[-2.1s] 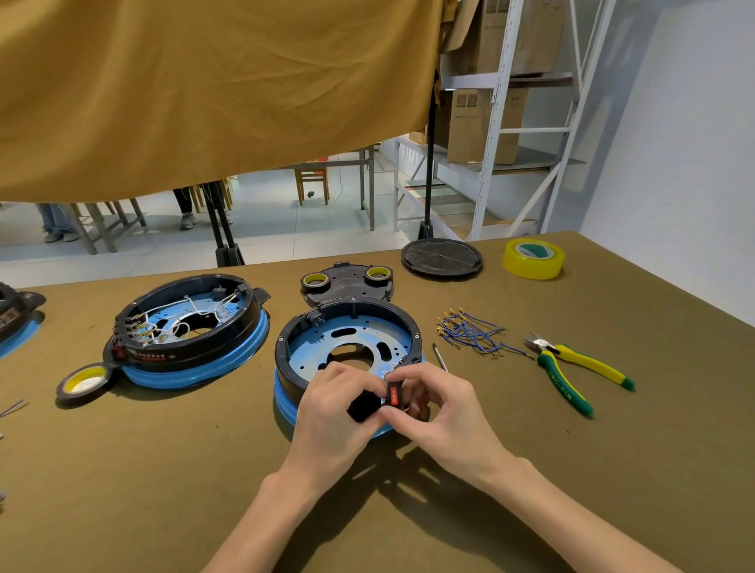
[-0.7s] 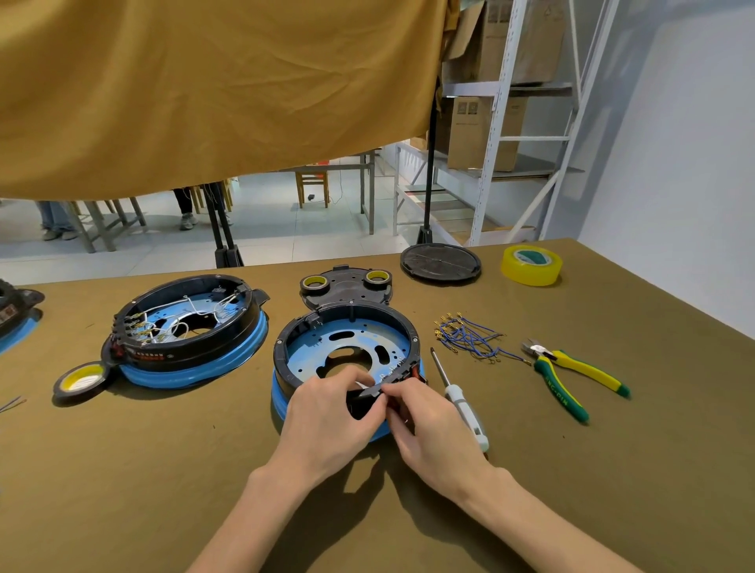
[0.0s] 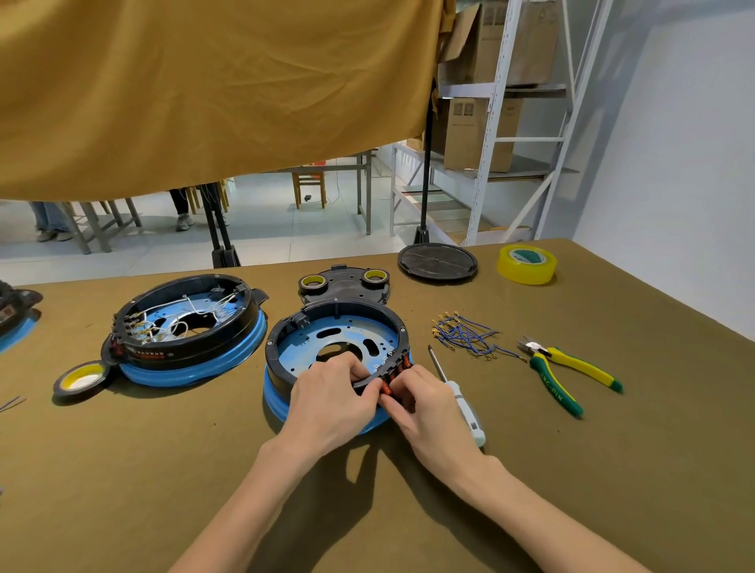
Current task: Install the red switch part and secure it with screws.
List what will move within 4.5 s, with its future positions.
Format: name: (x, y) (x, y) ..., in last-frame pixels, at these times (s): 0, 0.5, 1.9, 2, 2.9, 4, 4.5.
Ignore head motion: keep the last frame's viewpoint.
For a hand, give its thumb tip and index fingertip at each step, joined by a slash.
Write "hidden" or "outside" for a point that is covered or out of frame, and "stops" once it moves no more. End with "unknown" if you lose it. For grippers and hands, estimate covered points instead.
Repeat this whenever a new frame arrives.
round black and blue housing: (337, 363) (337, 363) (336, 384) (336, 384) (331, 383) (326, 383) (322, 383)
red and black switch part: (385, 389) (384, 387) (413, 381) (413, 381) (402, 382) (396, 380) (395, 381)
grey-handled screwdriver: (458, 396) (458, 396) (488, 340) (494, 340) (491, 353) (480, 359) (476, 352)
left hand: (379, 374)/(370, 376) (379, 372)/(375, 375) (407, 374)/(377, 393) (409, 373)/(379, 392) (379, 361)/(364, 383) (372, 361)/(380, 362) (366, 363)/(376, 363)
right hand: (380, 396)/(387, 393) (384, 397)/(384, 390) (464, 312)/(465, 338) (454, 323)/(457, 340) (453, 335)/(452, 348) (440, 338)/(435, 350) (441, 331)/(437, 344)

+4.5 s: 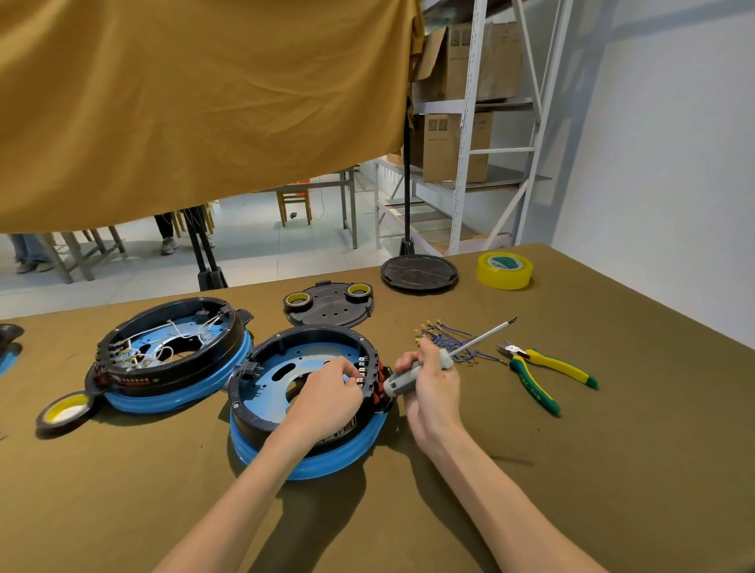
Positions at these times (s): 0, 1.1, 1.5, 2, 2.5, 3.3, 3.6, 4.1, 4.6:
round black and blue housing: (308, 398) (301, 401) (294, 413) (329, 396) (339, 401) (340, 404) (341, 403) (346, 398) (346, 399)
red and black switch part: (379, 391) hidden hidden hidden hidden hidden hidden hidden (334, 446)
grey-handled screwdriver: (445, 358) (443, 391) stops
left hand: (350, 375)/(360, 375) (378, 364)/(350, 370) (373, 390)/(354, 385) (364, 423)/(327, 413) (339, 434)/(310, 425) (343, 440)/(312, 428) (344, 439)/(313, 429) (350, 420)/(323, 423) (336, 329)/(340, 318)
right hand: (420, 340)/(417, 353) (436, 397)/(447, 387) (359, 372)/(348, 375) (370, 412)/(379, 401) (362, 433)/(395, 413) (356, 436)/(397, 417) (366, 429)/(393, 417) (439, 348)/(449, 334) (378, 327)/(382, 334)

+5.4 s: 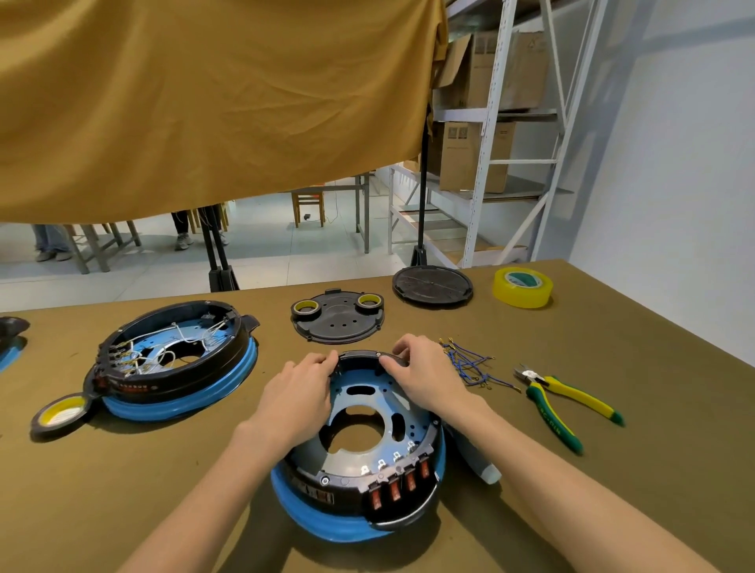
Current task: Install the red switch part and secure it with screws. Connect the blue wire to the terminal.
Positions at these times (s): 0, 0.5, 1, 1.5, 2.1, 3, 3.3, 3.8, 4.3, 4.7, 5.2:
round black and blue housing: (359, 441) (359, 432) (354, 434) (355, 443) (366, 450) (375, 447) stops
blue wire with brass terminals: (468, 360) (468, 360) (468, 360) (457, 355) (461, 352) (442, 297) (440, 314) (444, 316) (456, 321) (461, 319) (440, 293)
bundle of blue wires: (472, 371) (472, 371) (472, 371) (472, 371) (455, 369) (442, 368) stops
left hand: (327, 377)/(334, 339) (311, 389)/(286, 397) (374, 410)/(366, 379) (355, 390)/(330, 354) (340, 388)/(310, 361) (301, 398)/(309, 364) (305, 396)/(312, 363) (415, 330)/(417, 312) (429, 337)/(432, 335) (416, 334)/(421, 333) (412, 326)/(412, 323)
right hand: (382, 354)/(395, 348) (399, 350)/(405, 345) (416, 350)/(413, 348) (460, 362)/(461, 341) (471, 342)/(471, 330) (462, 298)/(460, 290) (466, 313)/(458, 310) (467, 314)/(457, 310) (467, 320)/(465, 310) (466, 344)/(464, 347) (451, 332)/(498, 305)

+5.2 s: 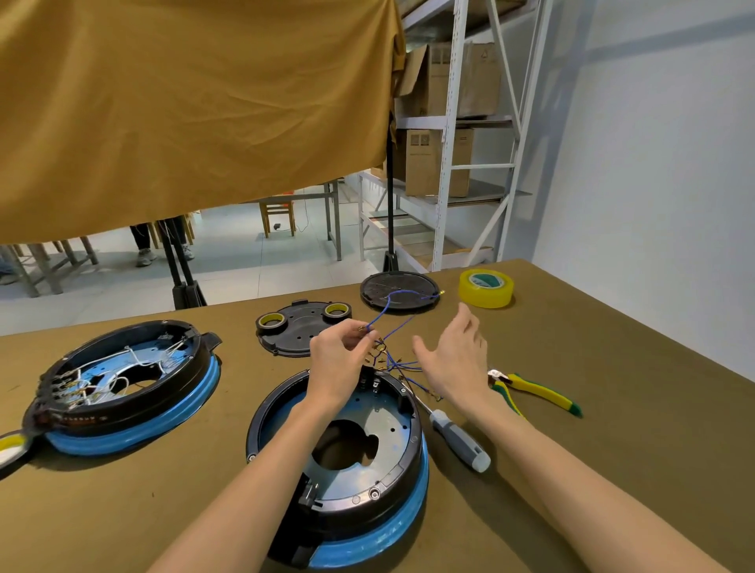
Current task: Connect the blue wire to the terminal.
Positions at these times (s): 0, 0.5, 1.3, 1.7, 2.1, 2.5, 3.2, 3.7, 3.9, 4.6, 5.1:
round black and blue housing: (341, 461) (341, 461) (341, 461) (341, 461) (337, 473) (343, 473) (333, 471) (324, 474) stops
blue wire with brass terminals: (389, 301) (386, 303) (339, 375) (331, 377) (350, 364) (329, 360) (320, 392) (301, 382) (304, 379) (281, 418) (282, 431)
left hand: (376, 333)/(375, 331) (373, 335)/(375, 331) (301, 401)/(308, 380) (268, 405)/(292, 375) (248, 412)/(273, 390) (279, 423)/(282, 390) (253, 418)/(260, 394) (273, 385)/(279, 378) (281, 384)/(281, 379) (274, 406)/(279, 396) (279, 411)/(285, 405)
right hand: (415, 336)/(459, 307) (397, 350)/(393, 355) (345, 373)/(348, 362) (355, 366)/(347, 382) (377, 364)/(369, 377) (351, 356)/(343, 370) (340, 379)/(334, 393) (325, 372)/(318, 384) (325, 374)/(321, 384) (283, 387)/(280, 399) (291, 387)/(288, 400)

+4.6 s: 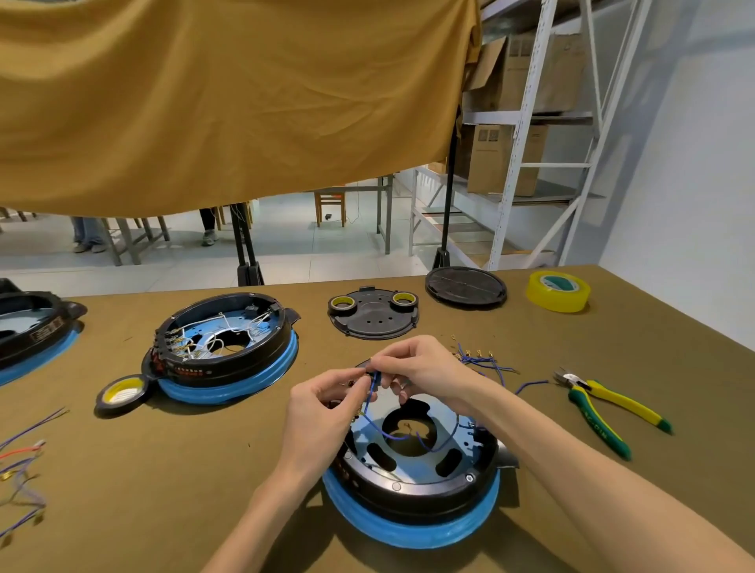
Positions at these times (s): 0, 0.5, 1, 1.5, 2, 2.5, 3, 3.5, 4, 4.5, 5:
blue wire with brass terminals: (370, 392) (372, 404) (372, 396) (372, 397) (366, 409) (374, 429) (371, 430) stops
left hand: (366, 379)/(371, 371) (370, 385)/(377, 380) (366, 386)/(362, 369) (367, 388)/(369, 373) (363, 383)/(370, 371) (331, 385)/(339, 369) (330, 385)/(340, 372) stops
right hand: (372, 363)/(368, 375) (381, 364)/(376, 376) (387, 352)/(380, 361) (388, 357)/(382, 365) (377, 371)/(370, 380) (369, 395)/(371, 409) (369, 395)/(370, 402) stops

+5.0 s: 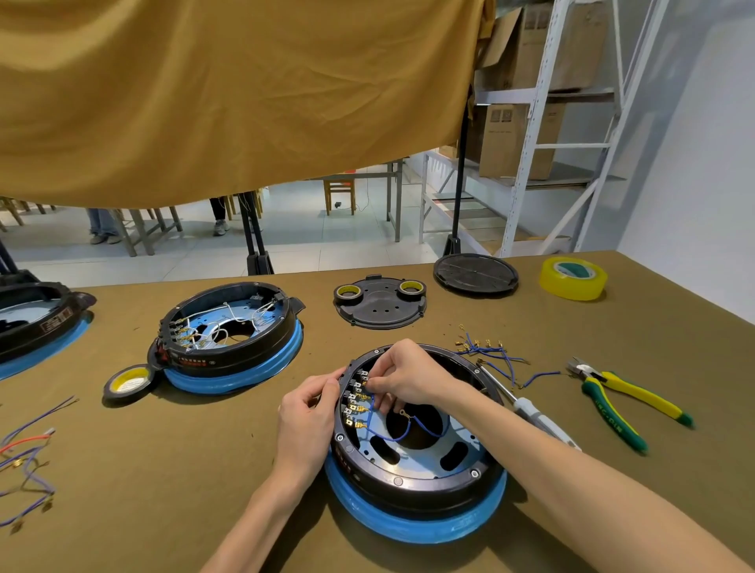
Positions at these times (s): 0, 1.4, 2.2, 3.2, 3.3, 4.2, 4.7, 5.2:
right hand: (370, 383)/(372, 391) (359, 388)/(364, 391) (361, 391)/(365, 395) (368, 398)/(369, 403) (368, 397)/(369, 402) (367, 386)/(368, 395) stops

